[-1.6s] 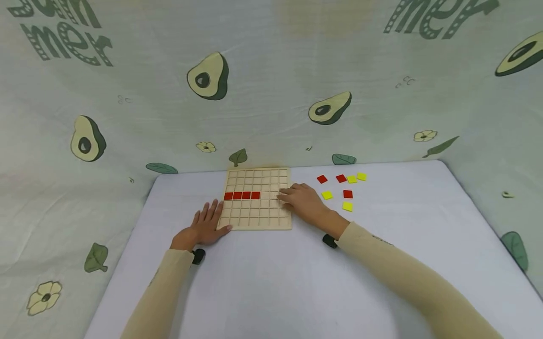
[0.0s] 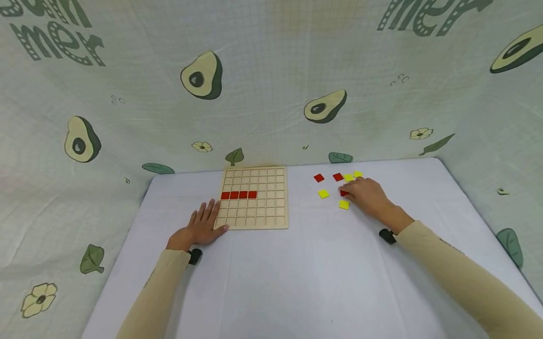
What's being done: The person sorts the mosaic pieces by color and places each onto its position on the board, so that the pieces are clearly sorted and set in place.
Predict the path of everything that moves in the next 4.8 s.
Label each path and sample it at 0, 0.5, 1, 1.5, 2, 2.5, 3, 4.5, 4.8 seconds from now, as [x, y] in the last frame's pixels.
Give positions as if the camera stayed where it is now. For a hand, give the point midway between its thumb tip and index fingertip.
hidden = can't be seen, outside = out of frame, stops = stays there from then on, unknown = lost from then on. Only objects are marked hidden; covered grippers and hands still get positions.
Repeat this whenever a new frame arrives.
red square tile: [344, 193] [343, 194] [345, 191] [334, 190] [302, 190] [274, 191] [262, 192] stops
right hand: [347, 195] [347, 196] [349, 194] [337, 193] [304, 192] [274, 193] [261, 195] [261, 197] [264, 200]

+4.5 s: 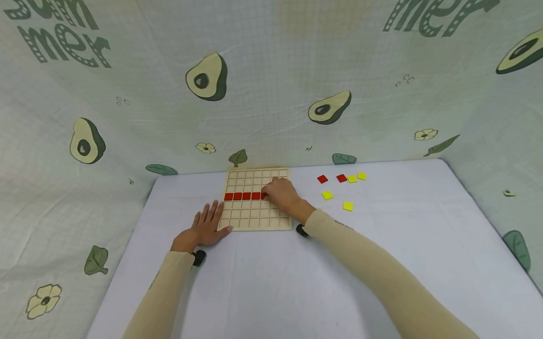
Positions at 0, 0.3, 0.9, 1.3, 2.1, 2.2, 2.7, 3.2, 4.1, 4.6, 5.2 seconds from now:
red square tile: [322, 179] [322, 179] [322, 179] hidden hidden hidden [322, 182] [319, 182] [275, 195] stops
right hand: [265, 198] [268, 201] [292, 192] [321, 183] [322, 183] [322, 184] [326, 185] [323, 183] [275, 197] stops

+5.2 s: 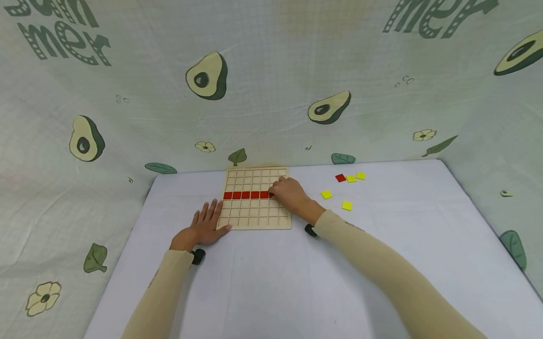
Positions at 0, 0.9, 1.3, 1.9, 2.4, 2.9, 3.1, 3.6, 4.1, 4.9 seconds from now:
red square tile: [340, 178] [341, 178] [341, 178] [340, 179] [339, 181] [336, 181] [334, 181] [325, 181] [313, 184] [287, 192]
right hand: [272, 198] [322, 183] [344, 180] [343, 181] [343, 183] [341, 183] [338, 182] [329, 182] [315, 186] [288, 193]

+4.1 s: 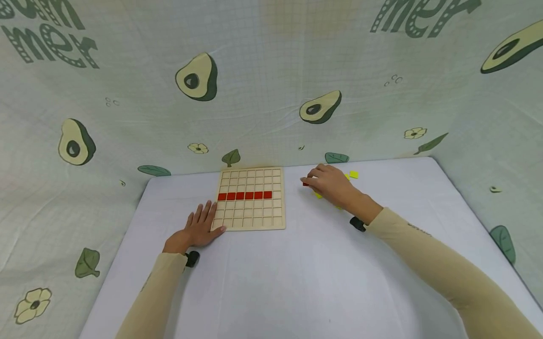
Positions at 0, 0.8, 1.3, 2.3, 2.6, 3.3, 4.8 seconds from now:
red square tile: [305, 184] [280, 192] [275, 195] stops
yellow square tile: [318, 196] [318, 196] [318, 196] [318, 196] [318, 196] [320, 196] [305, 197]
right hand: [308, 186] [282, 193] [276, 196] [278, 198] [288, 197] [321, 197] [307, 198]

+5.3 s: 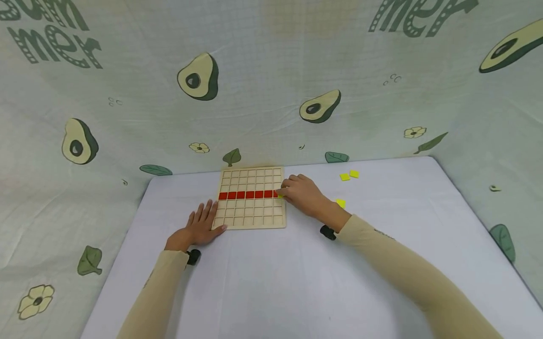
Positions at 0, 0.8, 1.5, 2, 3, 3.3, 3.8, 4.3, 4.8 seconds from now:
yellow square tile: [280, 196] [251, 199] [230, 202] [224, 202] [217, 205] [218, 206] stops
right hand: [282, 197] [251, 203] [229, 202] [224, 202] [216, 203] [217, 204] [220, 206] [223, 209] [239, 205]

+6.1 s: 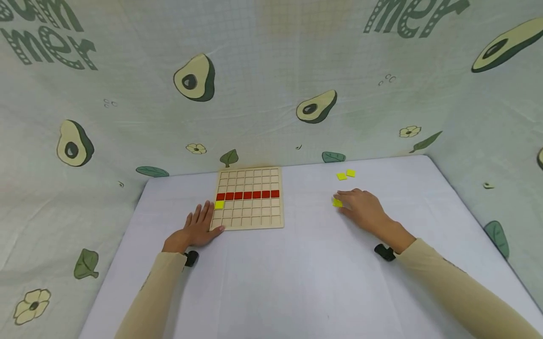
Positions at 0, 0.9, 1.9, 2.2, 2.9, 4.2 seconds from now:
yellow square tile: [338, 203] [335, 206] [327, 208] [312, 207] [270, 204] [230, 202]
right hand: [341, 205] [342, 210] [330, 211] [316, 210] [273, 207] [228, 203]

